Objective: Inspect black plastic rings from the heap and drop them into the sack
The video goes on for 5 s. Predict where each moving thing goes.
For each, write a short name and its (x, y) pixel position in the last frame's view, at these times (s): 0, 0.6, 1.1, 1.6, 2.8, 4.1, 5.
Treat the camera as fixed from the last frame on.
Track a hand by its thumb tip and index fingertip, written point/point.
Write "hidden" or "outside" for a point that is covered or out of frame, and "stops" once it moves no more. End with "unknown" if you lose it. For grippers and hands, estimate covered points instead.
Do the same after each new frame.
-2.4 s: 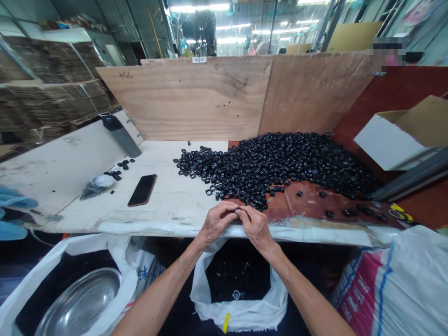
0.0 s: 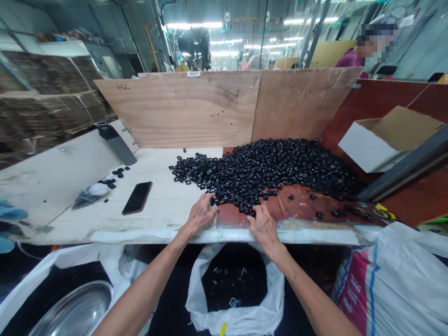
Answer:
black plastic ring: hidden (214, 213) (214, 214) (224, 219) (226, 220) (229, 225) (232, 242)
left hand: (215, 206)/(217, 195) (216, 216)/(219, 211) (219, 218)/(221, 210) (225, 224)/(225, 216) (224, 226)/(227, 217) (228, 230)/(228, 225) (228, 251)/(231, 242)
right hand: (253, 215)/(252, 210) (246, 220)/(241, 215) (244, 216)/(239, 214) (232, 223)/(234, 219) (231, 222)/(225, 215) (235, 228)/(230, 221) (235, 245)/(234, 244)

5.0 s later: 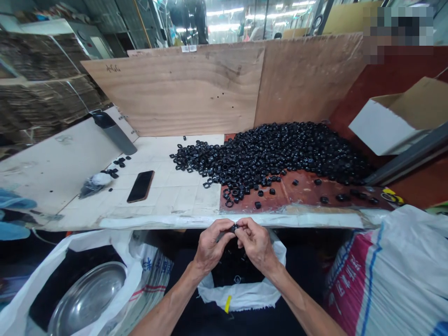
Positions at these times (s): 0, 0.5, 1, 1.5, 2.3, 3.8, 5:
black plastic ring: (234, 227) (233, 232) (238, 233) (236, 235) (234, 233) (238, 247) hidden
left hand: (231, 235)/(233, 227) (234, 236)/(234, 231) (236, 240)/(239, 233) (238, 240)/(237, 234) (235, 239)/(235, 234) (231, 254)/(240, 248) (233, 208)/(230, 199)
right hand: (238, 230)/(237, 229) (242, 235)/(233, 233) (241, 231)/(248, 243) (245, 238)/(236, 234) (241, 238)/(235, 231) (239, 239)/(240, 255) (236, 207)/(235, 203)

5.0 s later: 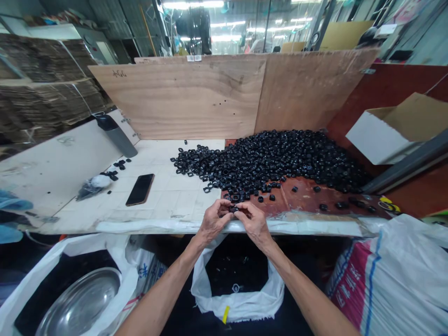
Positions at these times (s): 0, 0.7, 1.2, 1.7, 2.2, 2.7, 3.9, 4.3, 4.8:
black plastic ring: (233, 209) (234, 209) (233, 213) (238, 225) (240, 230) (236, 232) (239, 235) (233, 243) hidden
left hand: (234, 214)/(231, 204) (234, 215)/(235, 209) (232, 217)/(231, 210) (234, 231)/(236, 223) (236, 235)/(237, 227) (235, 237)/(235, 229) (237, 241)/(235, 231) (231, 247)/(234, 242) (226, 202)/(229, 202)
right hand: (237, 212)/(235, 208) (237, 212)/(235, 211) (239, 216)/(234, 214) (242, 228)/(239, 224) (243, 235)/(241, 230) (243, 235)/(241, 236) (244, 239)/(242, 239) (239, 239)/(240, 240) (237, 208)/(236, 207)

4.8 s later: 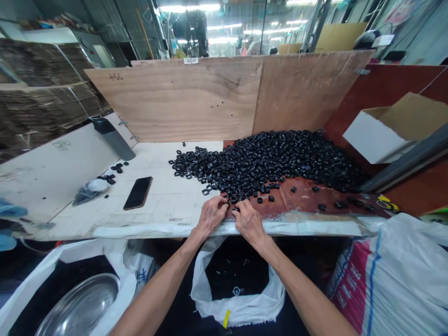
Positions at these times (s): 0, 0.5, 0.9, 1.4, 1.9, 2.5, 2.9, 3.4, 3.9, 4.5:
black plastic ring: (225, 203) (222, 211) (228, 212) (234, 223) (236, 232) (239, 234) (240, 236) (241, 240) (241, 245) (242, 242)
left hand: (225, 205)/(229, 204) (223, 215)/(225, 208) (230, 216)/(229, 210) (233, 228)/(235, 222) (235, 237)/(237, 230) (239, 240)/(239, 232) (240, 242)/(239, 235) (240, 246)/(241, 239) (240, 251)/(243, 244) (242, 249)/(243, 241)
right hand: (237, 210)/(235, 209) (240, 211)/(236, 210) (237, 214)/(235, 211) (238, 224)/(238, 218) (242, 232)/(239, 239) (246, 237)/(241, 235) (247, 240)/(242, 236) (246, 246)/(243, 244) (246, 240)/(245, 250) (249, 248)/(245, 248)

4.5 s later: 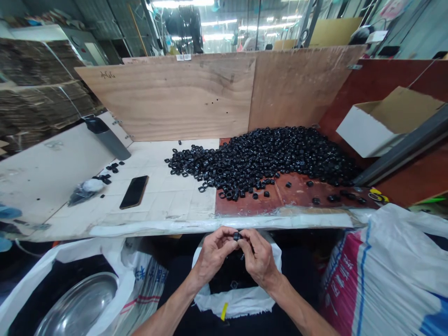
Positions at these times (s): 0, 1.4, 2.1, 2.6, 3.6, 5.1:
left hand: (236, 243)/(237, 235) (228, 207)/(228, 202) (229, 212)/(229, 205) (229, 213)/(229, 205) (229, 213)/(228, 206) (230, 217)/(234, 211)
right hand: (243, 241)/(239, 242) (244, 203)/(241, 198) (235, 210)/(230, 207) (233, 209)/(232, 204) (234, 210)/(228, 211) (234, 213)/(234, 214)

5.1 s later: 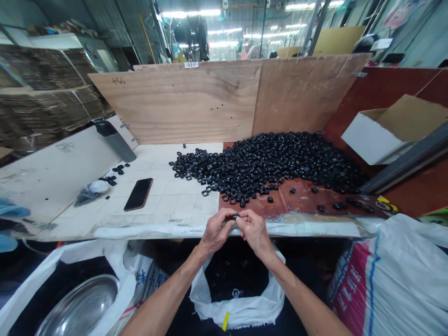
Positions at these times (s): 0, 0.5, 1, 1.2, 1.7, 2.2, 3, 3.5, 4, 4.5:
black plastic ring: hidden hidden (231, 209) (232, 209) (234, 207) (238, 208) (237, 208) (237, 208) (236, 208) (235, 221)
left hand: (234, 222)/(237, 216) (233, 204)/(235, 201) (234, 212)/(236, 207) (237, 213)/(237, 208) (237, 212)/(236, 206) (237, 213)/(236, 206) (238, 215)/(238, 211) (235, 212)/(237, 208) (236, 211)/(238, 207) (232, 227)/(236, 221)
right hand: (238, 218)/(238, 219) (243, 206)/(241, 204) (244, 211)/(241, 207) (242, 211)/(239, 206) (243, 210)/(245, 211) (241, 210)/(240, 205) (238, 210)/(240, 215) (239, 213)/(239, 217) (242, 211)/(238, 209) (238, 224)/(236, 224)

